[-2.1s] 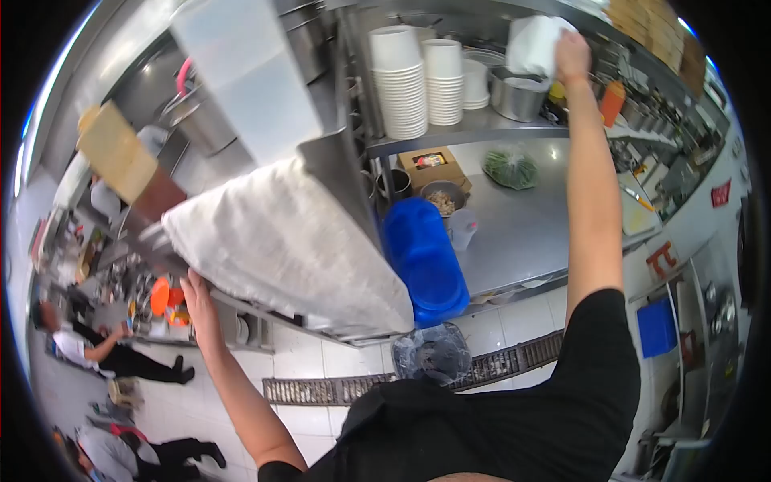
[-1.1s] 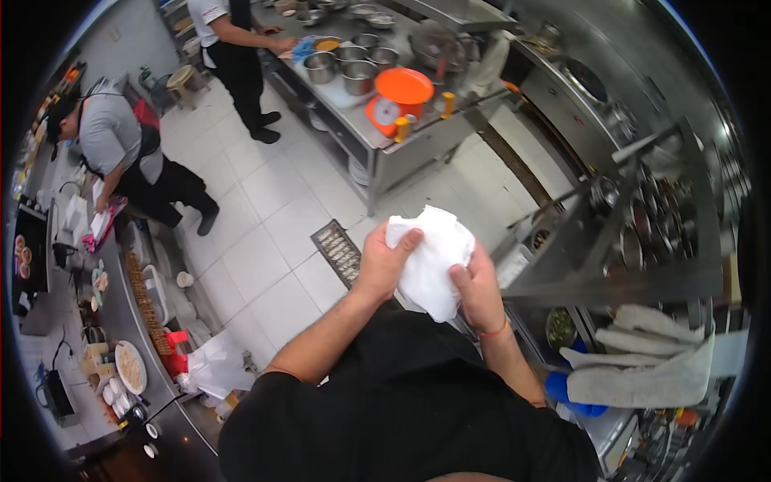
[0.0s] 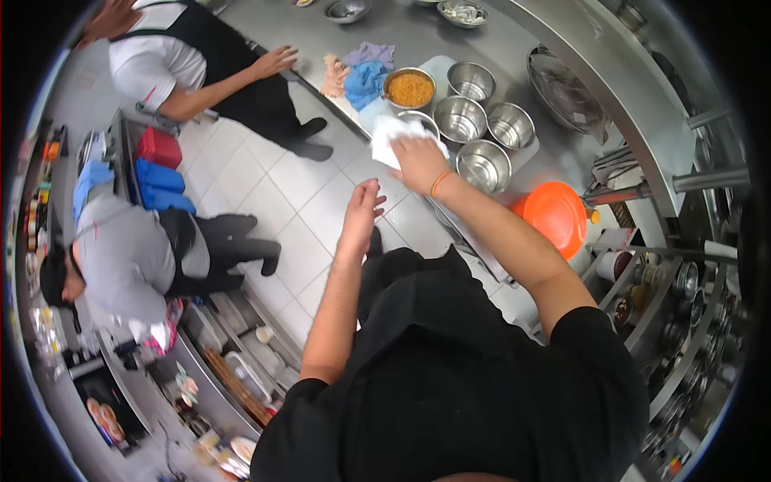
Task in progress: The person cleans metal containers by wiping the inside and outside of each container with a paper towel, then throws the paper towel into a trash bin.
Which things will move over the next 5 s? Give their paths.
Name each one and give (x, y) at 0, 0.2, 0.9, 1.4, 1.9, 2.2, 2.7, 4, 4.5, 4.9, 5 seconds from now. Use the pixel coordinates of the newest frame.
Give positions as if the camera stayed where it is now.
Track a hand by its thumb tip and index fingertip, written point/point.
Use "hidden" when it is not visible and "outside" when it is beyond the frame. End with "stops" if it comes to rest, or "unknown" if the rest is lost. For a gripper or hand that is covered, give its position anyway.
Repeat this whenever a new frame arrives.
white paper towel: (392, 139) (396, 150) (325, 152) (379, 169) (384, 204) (344, 187) (340, 153) (356, 172) (427, 199) (347, 207) (363, 201)
round steel container: (417, 127) (417, 127) (368, 151) (388, 155) (386, 161) (382, 166) (380, 175) (372, 155) (375, 183) (361, 167) (363, 163)
left hand: (372, 182)/(377, 181) (367, 158)/(373, 160) (349, 105)/(373, 133) (333, 159)/(395, 119) (352, 200)/(399, 122) (344, 120)/(398, 141) (356, 104)/(407, 131) (338, 106)/(382, 121) (363, 137)/(390, 167) (323, 127)/(379, 130) (320, 127)/(380, 122)
right hand: (401, 169)/(393, 143) (402, 169)/(412, 162) (305, 165)/(329, 169) (339, 154)/(346, 160) (395, 162)/(389, 151) (312, 215)/(340, 198) (366, 181)/(364, 161) (370, 203)/(360, 175) (382, 197)/(388, 187) (357, 161)/(349, 155) (378, 158)/(365, 153)

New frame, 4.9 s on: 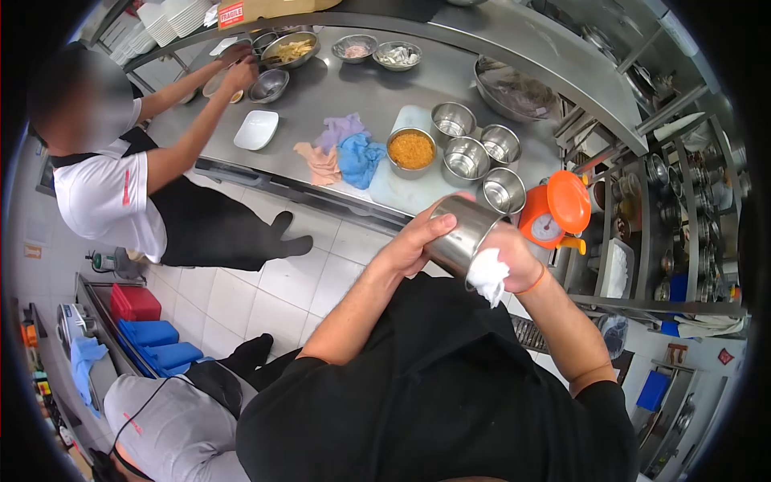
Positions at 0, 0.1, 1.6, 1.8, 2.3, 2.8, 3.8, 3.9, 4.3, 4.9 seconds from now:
white paper towel: (488, 275) (496, 263) (520, 203) (491, 196) (462, 183) (483, 236) (517, 272) (521, 271) (546, 283) (604, 240)
round steel container: (464, 237) (466, 233) (485, 206) (453, 200) (476, 240) (449, 221) (442, 196) stops
round steel container: (502, 192) (502, 192) (502, 192) (502, 192) (502, 192) (502, 192) (502, 192) (502, 192) (502, 192) (541, 228)
left hand: (451, 216)/(471, 199) (452, 218)/(471, 193) (462, 217)/(445, 189) (434, 192)/(424, 182) (455, 225)/(461, 209) (425, 216)/(421, 213) (413, 214)/(406, 220) (415, 226)/(408, 232) (475, 267)/(469, 253) (549, 246)/(546, 235)
right hand: (475, 234)/(463, 232) (488, 224)/(474, 224) (502, 205)/(505, 203) (476, 219)/(496, 201) (486, 183)/(470, 198) (487, 215)/(471, 209) (533, 261)/(518, 255) (539, 261)/(523, 253) (566, 274)/(548, 264) (600, 264)/(600, 240)

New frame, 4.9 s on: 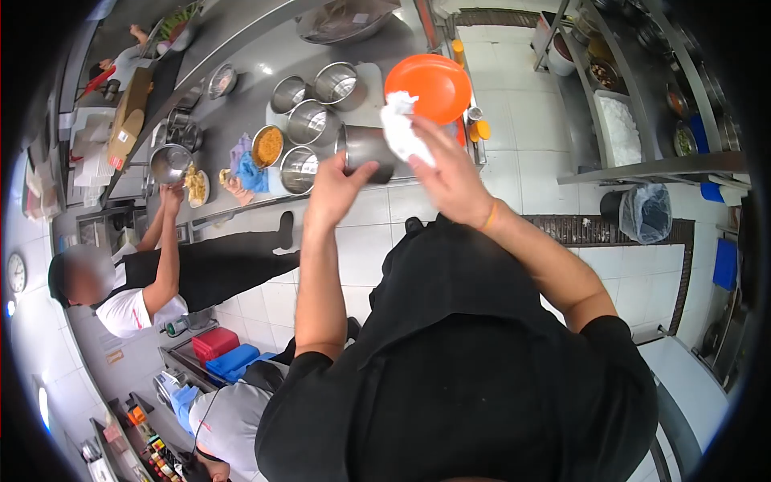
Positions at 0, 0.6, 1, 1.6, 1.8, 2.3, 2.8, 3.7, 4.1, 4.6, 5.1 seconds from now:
white paper towel: (404, 130) (287, 172) (395, 161) (354, 202) (351, 210) (350, 226) (330, 251) (342, 218) (335, 225) (325, 236) (334, 192)
round steel container: (365, 153) (329, 141) (320, 158) (335, 211) (323, 207) (339, 194) (318, 203) (335, 205) (342, 214) (314, 211) (330, 209)
left hand: (372, 169)/(369, 159) (352, 197)/(337, 193) (353, 185)/(347, 181) (315, 240)/(282, 193) (347, 237)/(284, 186) (295, 180)/(336, 168) (274, 193)/(306, 164) (278, 203)/(314, 178) (299, 199)/(333, 187) (271, 210)/(300, 180) (287, 195)/(319, 175)
right hand: (408, 167)/(403, 133) (353, 104)/(322, 119) (405, 134)/(387, 135) (335, 208)/(337, 201) (312, 176)/(314, 175) (339, 244)/(339, 226) (318, 263)/(301, 233) (385, 233)/(373, 224) (349, 225)/(333, 216) (299, 222)/(289, 218) (355, 237)/(353, 234)

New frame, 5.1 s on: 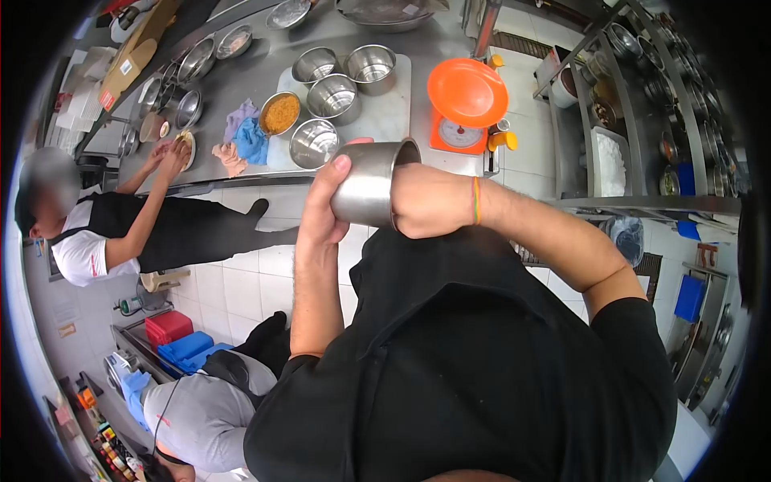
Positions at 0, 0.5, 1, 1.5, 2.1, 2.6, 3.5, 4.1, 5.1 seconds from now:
white paper towel: (411, 161) (429, 120) (431, 163) (427, 159) (347, 63) (433, 147) (430, 139) (386, 152) (393, 187)
round steel container: (373, 183) (326, 183) (379, 131) (380, 109) stops
round steel container: (333, 99) (333, 99) (333, 99) (328, 87) (374, 115) (390, 93) (385, 154) (360, 138) (342, 144)
left hand: (341, 155)/(370, 144) (285, 168)/(324, 140) (347, 113)/(331, 98) (343, 110)/(337, 109) (411, 158)/(392, 156) (421, 141)/(408, 138) (381, 223)/(333, 103) (306, 123)/(349, 107) (346, 182)/(302, 107)
right hand: (402, 217)/(398, 215) (433, 118)/(415, 110) (419, 146)/(419, 140) (432, 127)/(414, 136) (378, 69)/(356, 53) (433, 111)/(414, 110) (394, 137)/(387, 129) (369, 193)/(371, 172) (334, 123)/(323, 126)

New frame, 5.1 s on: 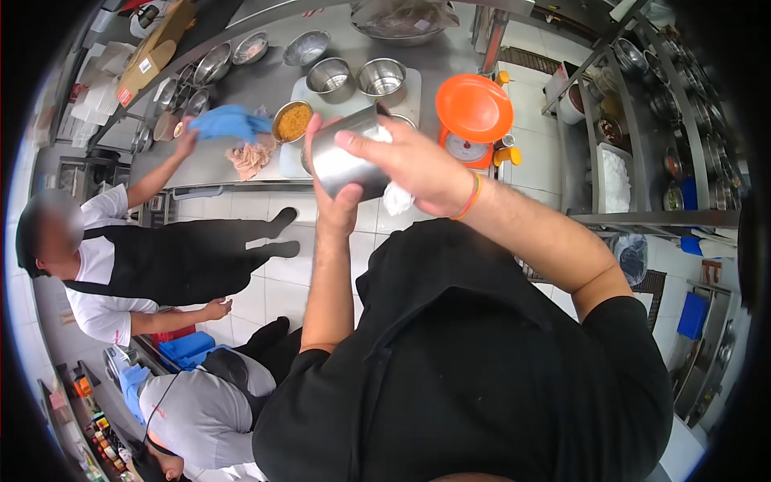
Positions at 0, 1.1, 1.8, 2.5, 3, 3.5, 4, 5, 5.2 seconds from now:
white paper towel: (396, 196) (377, 207) (411, 214) (367, 176) (402, 214) (435, 69) (319, 164) (418, 115) (403, 104)
round steel container: (351, 154) (383, 173) (387, 179) (376, 164) (384, 184) (331, 170) (383, 202) (372, 124) (354, 127)
left hand: (353, 190)/(315, 117) (322, 155)/(371, 139) (331, 172)/(376, 143) (323, 168)/(369, 146) (343, 161)/(378, 141) (275, 175)/(313, 144) (316, 158)/(350, 141) (379, 181)/(340, 154) (327, 150)/(319, 140)
right hand: (343, 135)/(334, 136) (386, 188)/(364, 189) (373, 189)/(360, 187) (387, 185)/(359, 172) (354, 182)/(346, 176) (440, 84)/(421, 57) (354, 175)/(330, 172) (404, 120)/(398, 126) (386, 130)/(396, 98)

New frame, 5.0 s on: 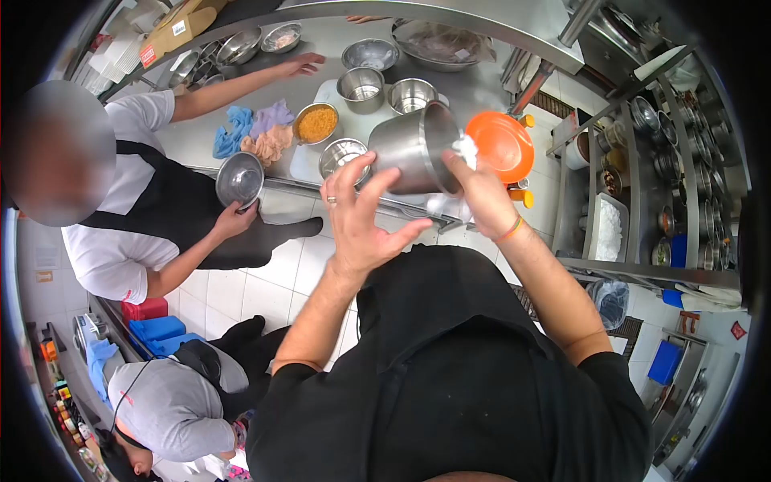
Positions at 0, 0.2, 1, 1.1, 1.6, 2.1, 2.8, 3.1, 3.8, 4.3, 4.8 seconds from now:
white paper towel: (463, 151) (454, 138) (445, 239) (434, 205) (484, 211) (502, 226) (517, 129) (492, 118) (523, 115) (521, 109) (489, 103)
round steel container: (416, 149) (400, 149) (409, 201) (385, 149) (374, 112) (375, 122) (375, 122) (375, 122) (375, 122) (375, 122) hidden
round steel container: (412, 95) (412, 95) (412, 95) (412, 95) (412, 95) (419, 96) (467, 112) (467, 165) (512, 179) (511, 175) (463, 126)
left hand: (420, 209)/(391, 176) (366, 165)/(359, 153) (368, 175)/(368, 171) (349, 142)/(341, 145) (351, 106)/(350, 101) (426, 113)/(407, 100) (503, 154)/(500, 140) (494, 216)/(476, 201) (498, 240)/(496, 219) (486, 233)/(502, 215) (468, 134)/(477, 123)
right hand: (449, 153)/(440, 157) (433, 159)/(448, 130) (441, 172)/(410, 173) (447, 177)/(411, 188) (506, 193)/(475, 188) (526, 213)/(500, 204) (516, 178)/(524, 124) (536, 136)/(480, 110) (547, 130)/(512, 122) (537, 125)/(505, 111) (492, 146)/(499, 106)

